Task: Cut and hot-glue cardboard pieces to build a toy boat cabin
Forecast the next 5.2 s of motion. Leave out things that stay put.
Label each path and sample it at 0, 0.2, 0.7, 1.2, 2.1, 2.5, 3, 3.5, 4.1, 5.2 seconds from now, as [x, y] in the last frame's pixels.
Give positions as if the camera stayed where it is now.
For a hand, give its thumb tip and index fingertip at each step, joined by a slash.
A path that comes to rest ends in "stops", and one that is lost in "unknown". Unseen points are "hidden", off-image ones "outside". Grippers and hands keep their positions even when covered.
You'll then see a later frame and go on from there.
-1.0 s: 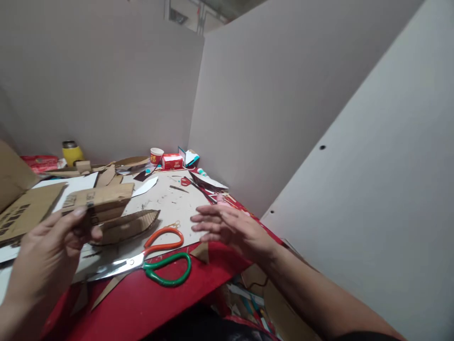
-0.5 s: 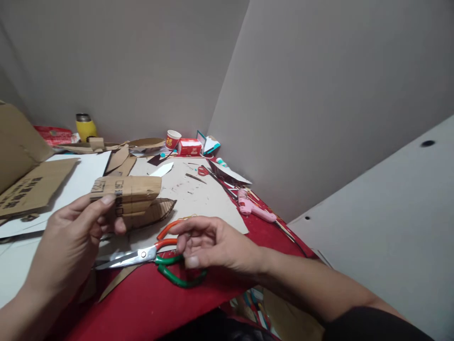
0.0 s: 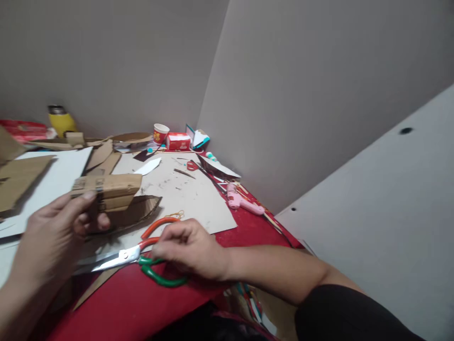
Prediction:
large scissors with green and orange handles: [140, 254] [140, 254] [139, 263] [170, 223] [167, 236] [166, 240] [165, 244] [165, 243] [166, 239] [162, 245]
curved printed corrugated cardboard piece: [108, 191] [101, 190] [84, 189] [62, 178] [96, 178] [98, 178] [93, 186] [85, 183] [68, 169] [87, 181]
left hand: [99, 193]/[100, 199] [89, 192]/[87, 199] [69, 192]/[74, 192] [60, 186]/[58, 188] [89, 186]/[90, 185] [91, 190]/[92, 182] [84, 189]/[88, 189] [75, 188]/[79, 188] [66, 183]/[48, 205] [82, 188]/[84, 190]
right hand: [153, 248]/[154, 257] [163, 258]/[156, 244] [179, 263]/[162, 254] [185, 242]/[178, 233] [169, 232]/[164, 264] [167, 241]/[161, 271] [166, 245]/[161, 274] [166, 245]/[160, 276] [170, 244]/[158, 269] [156, 256]/[155, 275]

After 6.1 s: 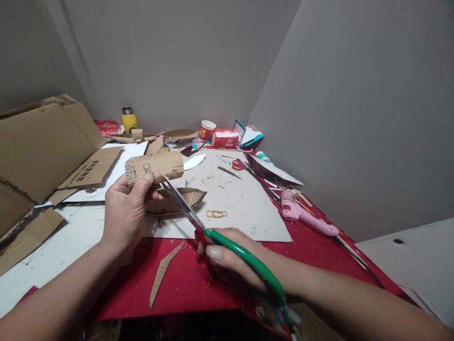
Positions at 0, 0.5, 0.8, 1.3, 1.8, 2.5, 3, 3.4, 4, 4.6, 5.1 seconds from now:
curved printed corrugated cardboard piece: [154, 168] [158, 168] [156, 167] [159, 169] [160, 170] [159, 169] [158, 169] [158, 169] [137, 158] [161, 169] [165, 172]
left hand: [155, 175]/[154, 178] [161, 177]/[159, 178] [159, 176]/[156, 178] [162, 177]/[161, 181] [164, 178]/[162, 182] [165, 179]/[161, 183] [168, 181]/[166, 182] [165, 180]/[163, 183] [150, 176]/[145, 178] [171, 186]/[166, 188] [174, 190]/[168, 192]
right hand: [205, 248]/[204, 262] [211, 249]/[207, 264] [212, 243]/[206, 260] [206, 249]/[205, 263] [210, 244]/[213, 267] [210, 243]/[229, 268] [211, 241]/[220, 263] [211, 246]/[229, 261] [211, 244]/[218, 260] [212, 245]/[214, 259] [210, 247]/[211, 265]

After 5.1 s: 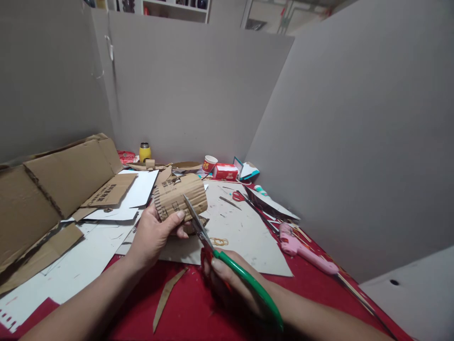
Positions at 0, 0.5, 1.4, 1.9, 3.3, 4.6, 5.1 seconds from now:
large scissors with green and orange handles: [215, 254] [215, 256] [220, 249] [217, 249] [203, 234] [205, 236] [201, 235]
curved printed corrugated cardboard piece: [180, 197] [181, 198] [188, 195] [184, 190] [158, 183] [159, 182] [169, 188]
left hand: [186, 212]/[181, 213] [187, 212]/[184, 210] [187, 215]/[185, 209] [176, 204]/[174, 200] [174, 202]/[168, 202] [171, 197]/[164, 198] [178, 205]/[174, 203]
right hand: [214, 260]/[214, 283] [214, 263]/[216, 289] [218, 252]/[220, 285] [218, 254]/[209, 277] [198, 244]/[206, 240] [198, 247]/[207, 244] [198, 248]/[206, 242]

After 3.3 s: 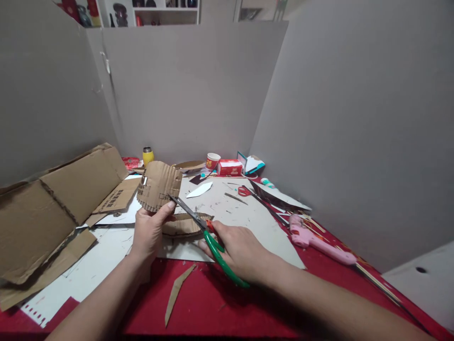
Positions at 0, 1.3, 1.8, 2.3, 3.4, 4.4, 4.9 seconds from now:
curved printed corrugated cardboard piece: [159, 186] [160, 185] [170, 190] [173, 191] [173, 192] [177, 193] [154, 184]
left hand: [175, 203]/[170, 203] [173, 198]/[166, 199] [180, 205]/[176, 203] [182, 206]/[179, 203] [183, 207]/[178, 201] [187, 210]/[182, 204] [167, 197]/[160, 202]
right hand: [203, 241]/[211, 237] [203, 245]/[213, 241] [202, 246]/[212, 240] [203, 245]/[214, 239] [207, 245]/[213, 238] [205, 246]/[214, 242] [208, 250]/[214, 250]

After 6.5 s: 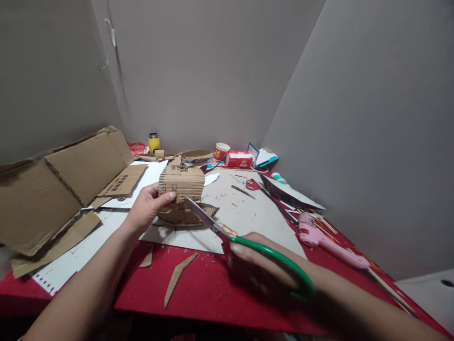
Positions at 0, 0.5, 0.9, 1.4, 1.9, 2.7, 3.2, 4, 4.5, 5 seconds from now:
large scissors with green and orange handles: [232, 240] [233, 240] [232, 240] [226, 240] [230, 238] [231, 243] [228, 248] [228, 239] [231, 238] [229, 244]
left hand: [180, 195]/[179, 188] [179, 192]/[177, 186] [179, 192]/[178, 186] [184, 197]/[182, 192] [186, 198]/[181, 193] [183, 202]/[183, 195] [182, 201]/[181, 197] [187, 195]/[182, 193] [186, 197]/[182, 196] [189, 205]/[186, 202]
right hand: [232, 245]/[249, 280] [232, 241]/[248, 284] [229, 241]/[242, 285] [226, 241]/[231, 273] [228, 240]/[229, 269] [232, 245]/[226, 278] [231, 248]/[229, 285] [225, 247]/[237, 269] [224, 246]/[240, 261] [228, 251]/[243, 269]

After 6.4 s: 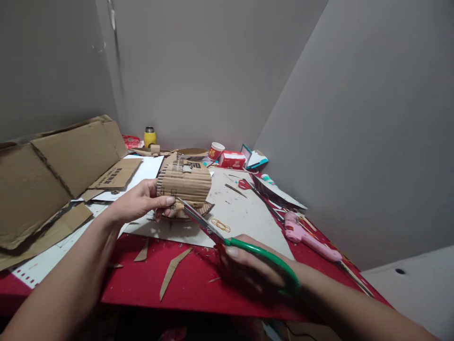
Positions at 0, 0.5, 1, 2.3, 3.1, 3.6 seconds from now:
large scissors with green and orange handles: [226, 242] [232, 255] [242, 263] [220, 212] [227, 217] [232, 217]
curved printed corrugated cardboard piece: [184, 185] [185, 195] [191, 203] [174, 189] [171, 195] [182, 194]
left hand: [178, 203]/[173, 205] [171, 213]/[170, 214] [176, 223]/[175, 221] [168, 178]/[168, 184] [175, 181]/[171, 189] [181, 193]/[173, 191]
right hand: [228, 248]/[250, 282] [234, 260]/[269, 309] [240, 270]/[266, 300] [220, 223]/[225, 208] [224, 229]/[232, 225] [230, 232]/[239, 226]

